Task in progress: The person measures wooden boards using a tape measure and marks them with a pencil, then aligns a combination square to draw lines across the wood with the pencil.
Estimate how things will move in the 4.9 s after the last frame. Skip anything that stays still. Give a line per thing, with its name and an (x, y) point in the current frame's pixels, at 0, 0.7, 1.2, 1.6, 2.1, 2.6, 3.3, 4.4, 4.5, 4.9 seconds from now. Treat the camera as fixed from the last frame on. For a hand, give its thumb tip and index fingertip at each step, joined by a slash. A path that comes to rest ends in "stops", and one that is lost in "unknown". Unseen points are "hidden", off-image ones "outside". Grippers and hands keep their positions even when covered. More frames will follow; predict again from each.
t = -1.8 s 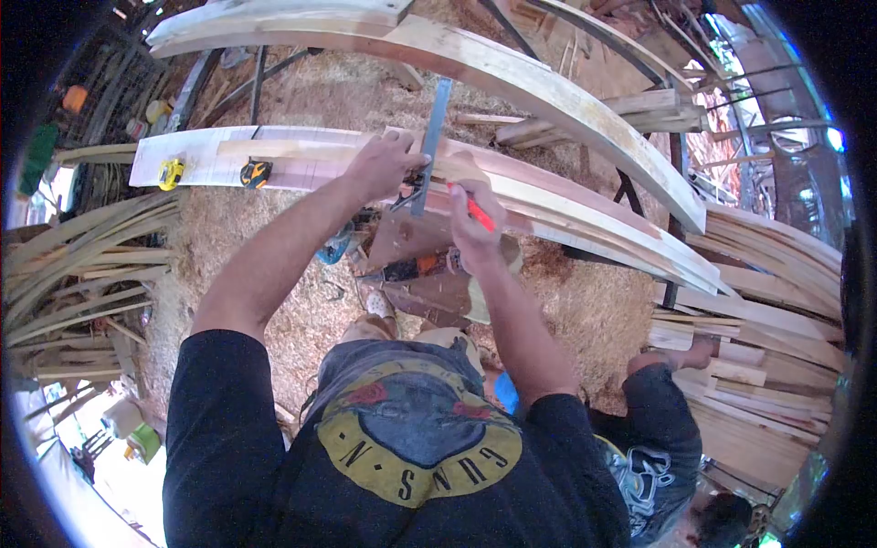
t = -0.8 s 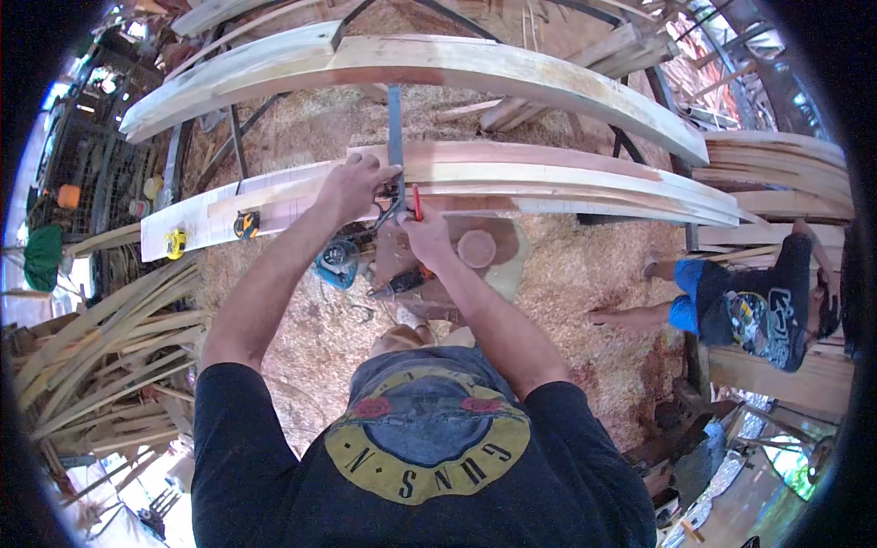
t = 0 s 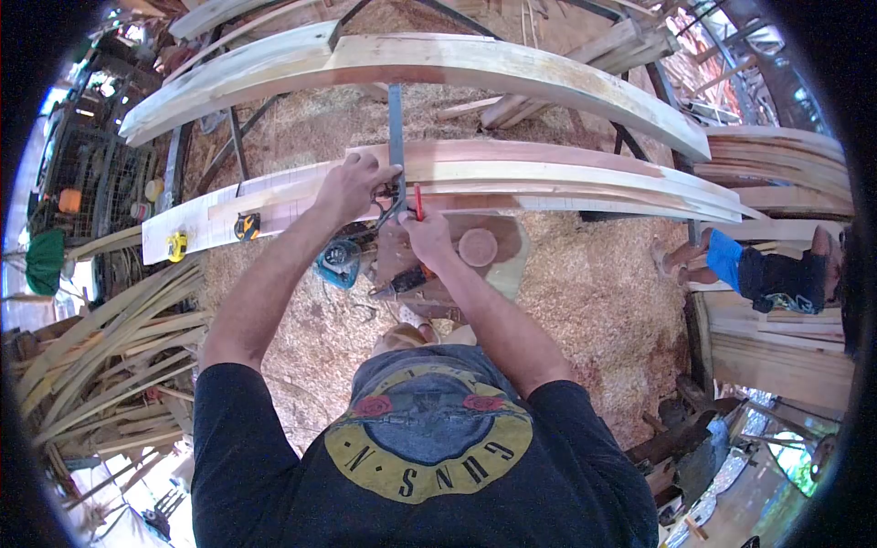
red carpenter pencil: (419, 203) (419, 202) (460, 204) (438, 173) (430, 193) (438, 175) (436, 157) (417, 199) (417, 199) (430, 201)
left hand: (370, 189)/(397, 168) (371, 189)/(399, 167) (374, 188)/(397, 169) (373, 193)/(396, 169) (376, 191)/(395, 171) (376, 190)/(395, 171) (374, 189)/(394, 171) (376, 191)/(398, 169) (377, 190)/(398, 168) (390, 188)/(410, 169)
right hand: (400, 216)/(396, 206) (400, 214)/(396, 208) (440, 188)/(436, 188) (413, 168)/(417, 165) (411, 187)/(413, 182) (414, 173)/(416, 172) (411, 163)/(414, 165) (397, 212)/(393, 212) (399, 213)/(395, 212) (412, 214)/(408, 210)

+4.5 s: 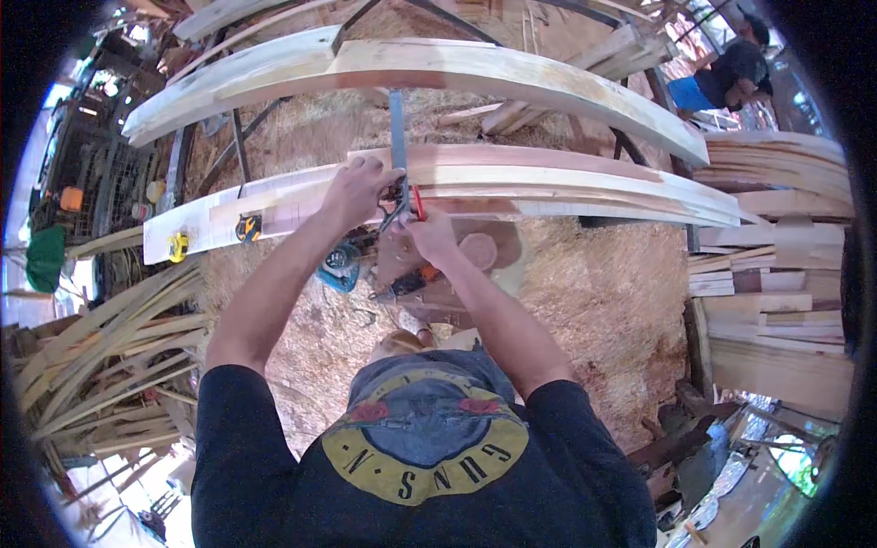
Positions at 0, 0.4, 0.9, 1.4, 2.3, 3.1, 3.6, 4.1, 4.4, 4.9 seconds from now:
red carpenter pencil: (418, 203) (431, 204) (431, 204) (431, 203) (482, 191) (445, 183) (452, 194) (443, 184) (446, 192) (450, 208)
left hand: (379, 193)/(399, 172) (391, 192)/(412, 173) (391, 192)/(411, 171) (394, 190)/(410, 171) (390, 195)/(409, 173) (393, 192)/(407, 176) (390, 196)/(408, 177) (387, 199)/(409, 174) (394, 200)/(409, 176) (397, 193)/(412, 177)
right hand: (400, 216)/(396, 215) (412, 217)/(409, 214) (413, 216)/(410, 214) (414, 214)/(407, 212) (461, 179)/(452, 180) (428, 177)/(426, 169) (433, 190)/(433, 179) (429, 179)/(426, 169) (425, 188)/(423, 180) (439, 213)/(443, 207)

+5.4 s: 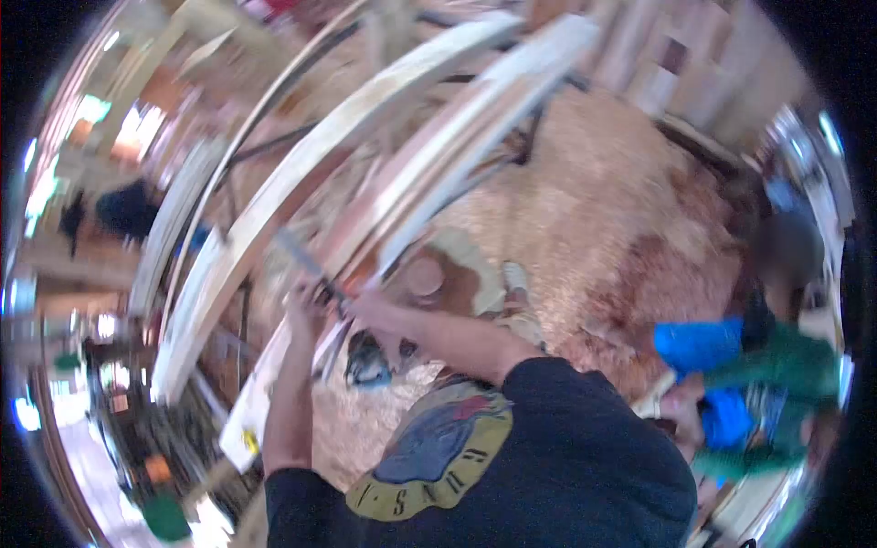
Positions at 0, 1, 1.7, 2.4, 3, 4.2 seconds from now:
metal combination square: (315, 274) (331, 248) stops
red carpenter pencil: (348, 295) (372, 265) (371, 264) (387, 239) (352, 234) (360, 240)
left hand: (321, 291)/(317, 281) (338, 272)/(336, 256) stops
right hand: (341, 309)/(344, 312) (365, 281)/(363, 282) (363, 278)/(361, 280) (365, 235)/(366, 249) (340, 243)/(337, 239) (346, 249)/(344, 246)

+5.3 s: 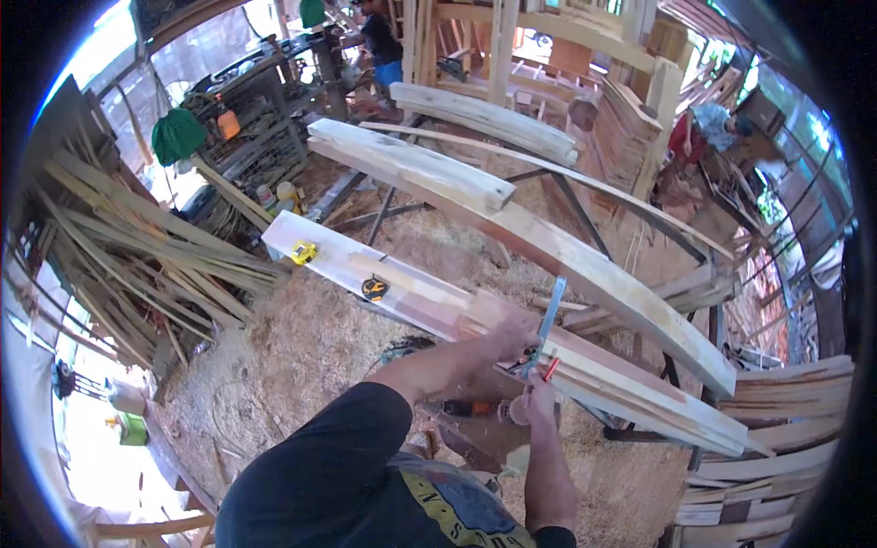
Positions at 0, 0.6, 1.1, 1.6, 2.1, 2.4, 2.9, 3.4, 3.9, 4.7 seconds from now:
metal combination square: (544, 332) (443, 336) (330, 265) (347, 258) (342, 249) stops
red carpenter pencil: (551, 370) (482, 374) (498, 401) (518, 422) (530, 447) (522, 458) (542, 482) (529, 481) (534, 493) (534, 492)
black and orange tape measure: (374, 288) (374, 288) (374, 288) (374, 288) (374, 288) (374, 288) (374, 288) (374, 288) (375, 288) (400, 360)
left hand: (525, 352)/(535, 343) (446, 364)/(443, 357) (329, 287)/(329, 287) (341, 266)/(339, 264) (394, 348)/(394, 342) (426, 459)/(427, 465) (347, 462)/(349, 460) (386, 319)/(378, 306) (396, 303)/(385, 285) (400, 363)/(392, 358)
right hand: (533, 370)/(527, 370) (467, 379)/(465, 375) (484, 406)/(481, 403) (504, 427)/(502, 430) (516, 448)/(517, 449) (513, 465)/(514, 466) (526, 492)/(525, 493) (516, 493)/(514, 497) (515, 501)/(517, 506) (518, 501)/(518, 504)

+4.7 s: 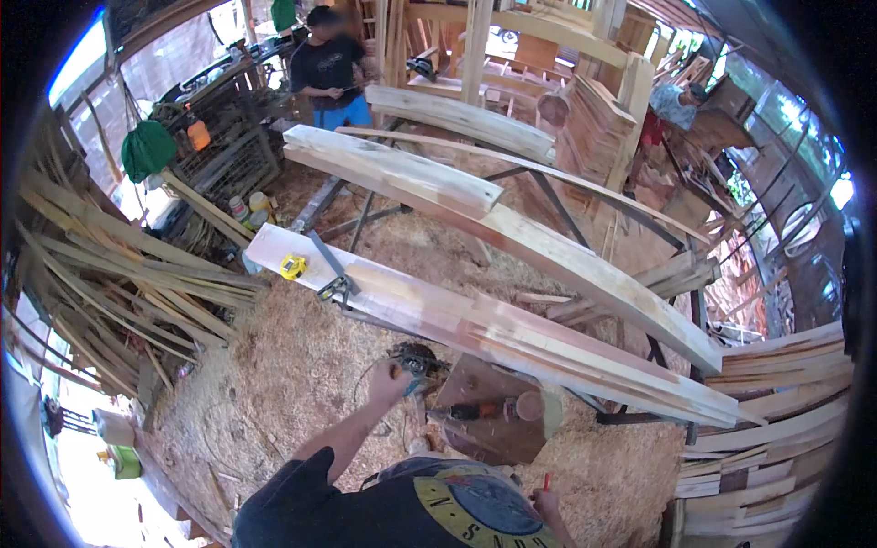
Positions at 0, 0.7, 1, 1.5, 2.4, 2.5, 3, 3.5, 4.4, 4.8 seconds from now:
red carpenter pencil: (545, 482) (591, 474) (622, 490) (620, 507) (643, 469) (649, 464) (710, 455) (740, 433) (741, 420) (740, 419)
black and orange tape measure: (404, 370) (540, 412) (592, 361) (580, 358) (531, 339) (526, 335) (572, 356) (591, 366) stops
left hand: (409, 374)/(399, 370) (575, 427)/(571, 419) (618, 378)/(619, 362) (608, 371)/(610, 360) (564, 352)/(563, 344) (559, 349)/(558, 341) (605, 372)/(608, 356) (628, 374)/(625, 369) stops
right hand: (532, 492)/(532, 495) (587, 480)/(583, 483) (620, 496)/(615, 499) (617, 512)/(612, 515) (640, 476)/(634, 478) (646, 469)/(640, 471) (707, 449)/(702, 450) (737, 426)/(733, 427) (739, 414)/(735, 415) (737, 414)/(735, 415)

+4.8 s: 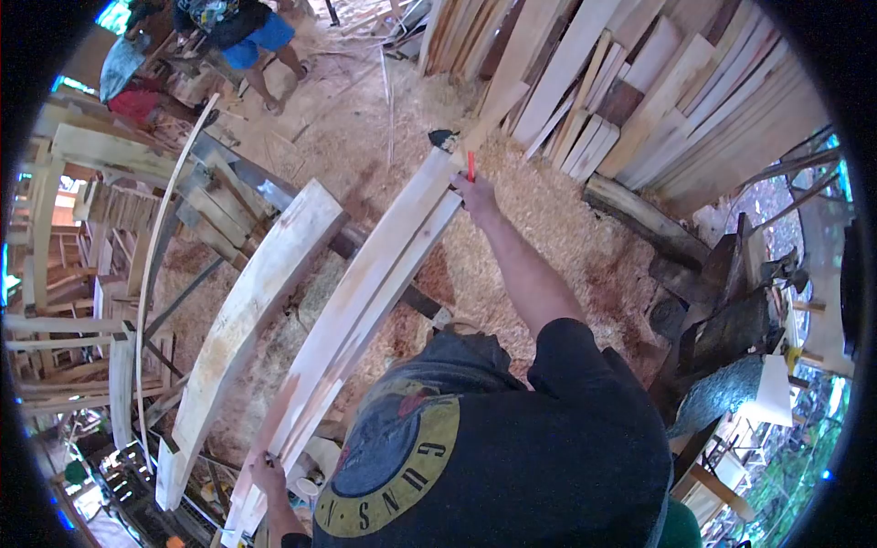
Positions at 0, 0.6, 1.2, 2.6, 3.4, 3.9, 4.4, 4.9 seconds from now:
red carpenter pencil: (471, 167) (473, 166) (432, 231) (404, 246) (409, 232) (412, 231) (413, 232) (408, 243)
black and orange tape measure: (270, 459) (272, 459) (315, 415) (401, 282) (402, 272) (408, 268) (403, 268) (395, 268)
left hand: (273, 456)/(266, 453) (276, 458)/(265, 451) (303, 400)/(318, 395) (396, 273)/(399, 281) (404, 261)/(398, 254) (409, 255)/(400, 253) (402, 249)/(390, 247) (396, 253)/(383, 260)
right hand: (452, 175)/(454, 178) (456, 171)/(451, 175) (417, 242)/(415, 229) (403, 273)/(407, 278) (411, 255)/(413, 261) (415, 252)/(418, 258) (419, 254)/(416, 259) (420, 268)/(399, 256)

